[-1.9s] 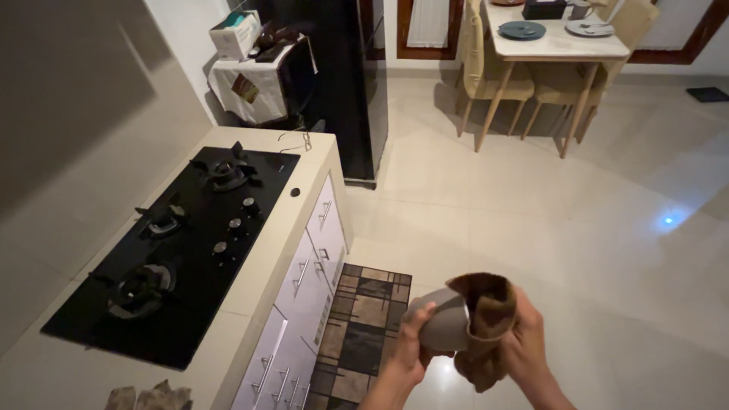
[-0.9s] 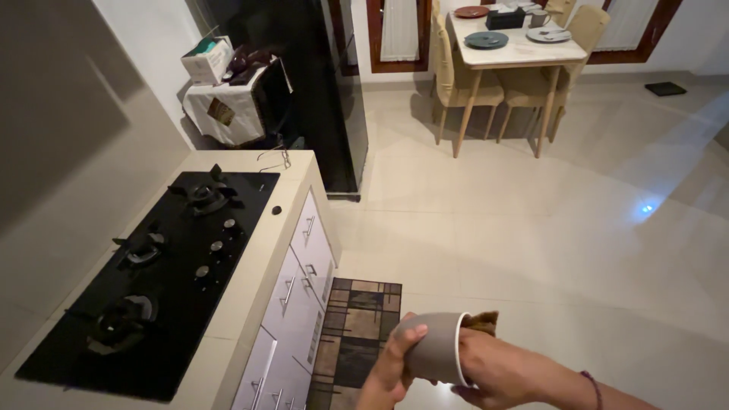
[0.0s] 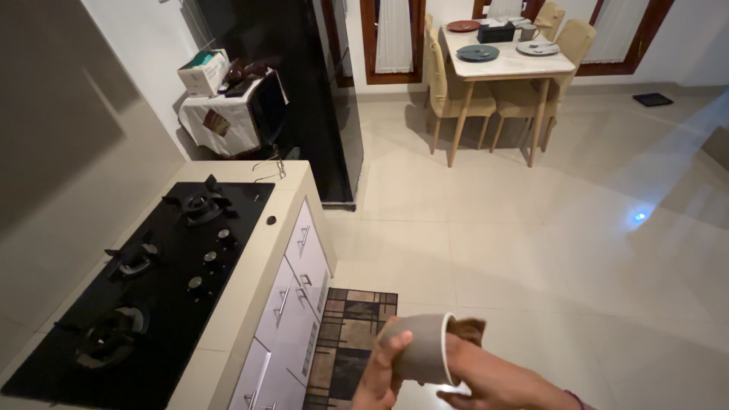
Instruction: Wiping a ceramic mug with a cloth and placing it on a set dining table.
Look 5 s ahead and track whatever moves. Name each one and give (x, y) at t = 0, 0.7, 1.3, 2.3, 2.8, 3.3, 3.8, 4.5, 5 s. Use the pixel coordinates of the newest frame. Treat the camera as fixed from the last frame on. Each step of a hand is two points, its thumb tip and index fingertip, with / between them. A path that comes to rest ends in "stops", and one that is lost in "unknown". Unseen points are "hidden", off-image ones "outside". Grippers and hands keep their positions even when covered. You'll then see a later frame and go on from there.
grey ceramic mug: (424, 348) (424, 338) (407, 303) (422, 302) (421, 314) (423, 328) (425, 345) (421, 335) (416, 358)
brown wiping cloth: (467, 331) (464, 322) (461, 311) (463, 298) (451, 298) (450, 309) (448, 318) (438, 313) (438, 323)
left hand: (403, 333)/(412, 326) (403, 327)/(409, 318) (375, 298)/(398, 291) (438, 325)/(394, 291) (409, 317)/(391, 285) (448, 360)/(408, 302) (393, 325)/(442, 333) (448, 361)/(421, 305) (394, 322)/(440, 328)
right hand: (434, 394)/(408, 346) (419, 377)/(414, 342) (503, 332)/(463, 291) (470, 299)/(462, 313) (452, 297)/(445, 305) (458, 312)/(452, 325) (451, 311)/(441, 320) (449, 316)/(439, 318) (444, 323)/(439, 337)

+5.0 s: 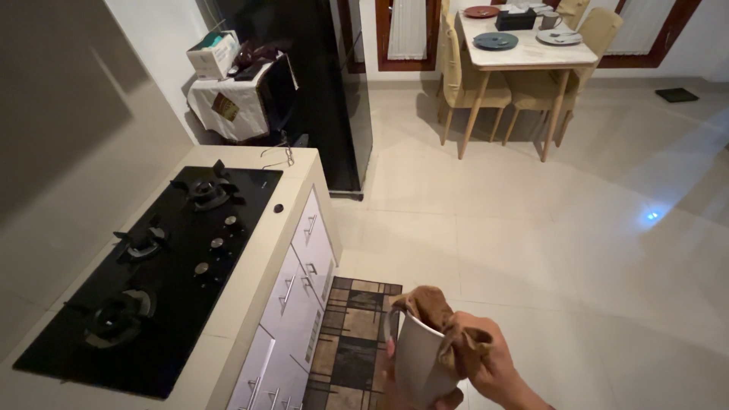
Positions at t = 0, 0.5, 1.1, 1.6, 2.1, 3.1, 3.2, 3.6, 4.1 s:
grey ceramic mug: (424, 359) (427, 358) (416, 346) (412, 334) (424, 340) (429, 374) (428, 369) (428, 369) (424, 356)
brown wiping cloth: (449, 327) (441, 317) (435, 309) (448, 295) (482, 286) (453, 333) (457, 342) (462, 334) (467, 335)
left hand: (403, 322)/(449, 329) (401, 326)/(393, 310) (444, 373)/(407, 313) (377, 336)/(422, 316) (383, 341)/(431, 328) (399, 360)/(435, 365) (399, 356)/(432, 360) (401, 361)/(424, 350) (397, 348)/(430, 348)
right hand: (455, 328)/(450, 341) (445, 318)/(433, 311) (441, 315)/(431, 307) (472, 303)/(465, 307) (510, 297)/(501, 296) outside/(416, 401) outside/(419, 359) outside/(413, 394) (429, 353)/(435, 344)

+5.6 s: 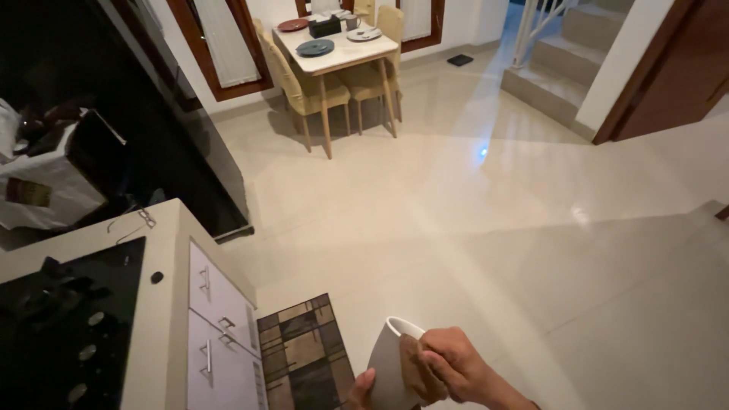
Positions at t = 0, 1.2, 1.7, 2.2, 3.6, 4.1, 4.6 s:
grey ceramic mug: (395, 364) (444, 392) outside outside outside outside outside
brown wiping cloth: (419, 368) (471, 388) (445, 398) (455, 389) (442, 399) (421, 409) outside
left hand: (396, 365)/(398, 324) (421, 393)/(441, 376) outside/(425, 384) outside/(396, 400) outside/(393, 398) outside/(392, 390) outside
right hand: (422, 351)/(432, 359) (468, 352)/(476, 372) (445, 359)/(448, 371) (451, 344)/(443, 368) (436, 366)/(429, 386) (414, 381)/(423, 400) (441, 379)/(421, 390)

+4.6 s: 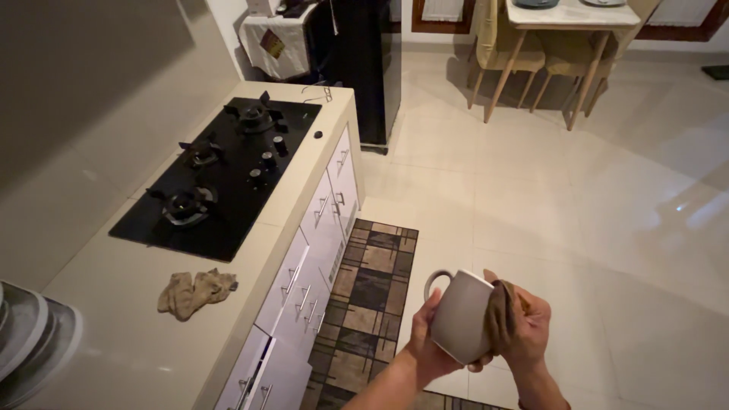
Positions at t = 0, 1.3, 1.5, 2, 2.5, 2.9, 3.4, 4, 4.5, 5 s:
grey ceramic mug: (464, 317) (475, 300) (478, 299) (475, 312) (471, 297) (458, 305) (455, 322) (458, 312) (472, 315) (460, 301)
brown wiping cloth: (502, 317) (495, 318) (492, 317) (505, 316) (494, 307) (498, 323) (490, 331) (504, 312) (526, 303) (520, 316)
left hand: (428, 283)/(489, 305) (437, 284)/(445, 261) (453, 299)/(446, 262) (441, 283)/(461, 263) (463, 304)/(451, 265) (471, 338)/(461, 269) (447, 311)/(466, 294) (469, 345)/(465, 297) (475, 344)/(466, 282) (463, 347)/(439, 267)
right hand: (511, 288)/(489, 287) (493, 317)/(491, 291) (489, 305)/(498, 273) (479, 320)/(503, 282) (476, 311)/(503, 290) (479, 329)/(490, 315) (492, 314)/(490, 298) (539, 292)/(523, 291) (513, 290)/(506, 286) (551, 284)/(533, 272)

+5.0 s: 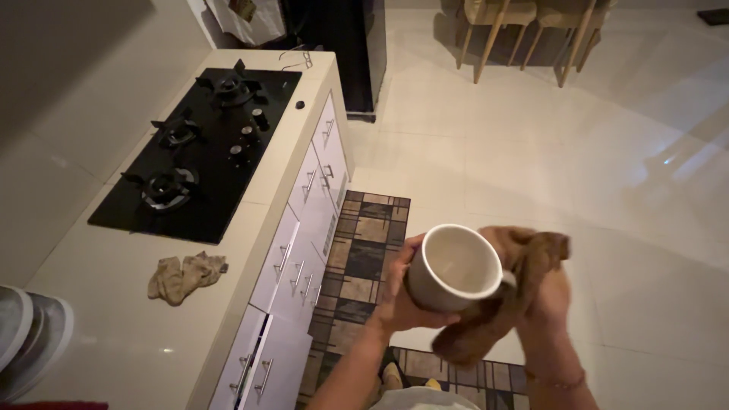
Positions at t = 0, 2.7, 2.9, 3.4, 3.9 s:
grey ceramic mug: (453, 269) (550, 124) (557, 137) (596, 47) outside
brown wiping cloth: (515, 279) (571, 163) (609, 132) (617, 28) outside
left hand: (458, 314)/(432, 236) (536, 108)/(552, 121) (544, 118)/(571, 134) (581, 27)/(612, 47) outside
right hand: (546, 245)/(528, 234) (541, 185)/(561, 168) (565, 140)/(597, 126) (620, 23)/outside outside

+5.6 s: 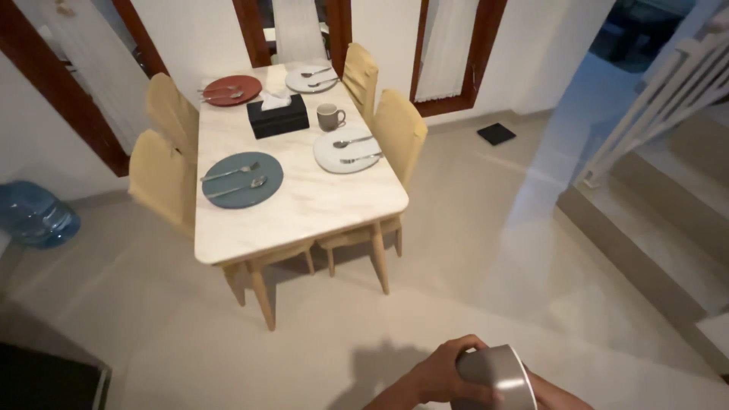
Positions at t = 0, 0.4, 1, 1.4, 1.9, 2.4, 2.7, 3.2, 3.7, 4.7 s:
grey ceramic mug: (494, 380) (482, 301) (514, 181) (543, 144) (510, 90) (486, 60) (467, 65) (437, 60) (410, 42) (316, 26)
brown wiping cloth: hidden hidden (538, 166) (561, 136) (549, 82) (501, 72) (475, 50) (463, 68) (433, 66) (346, 42)
left hand: (494, 398)/(493, 361) (482, 306)/(479, 286) (519, 178)/(503, 178) (553, 146)/(528, 139) (507, 82)/(486, 96) (492, 64)/(474, 56) (464, 61)/(449, 67) (434, 57)/(427, 64) (414, 43)/(396, 44) (330, 28)/(308, 20)

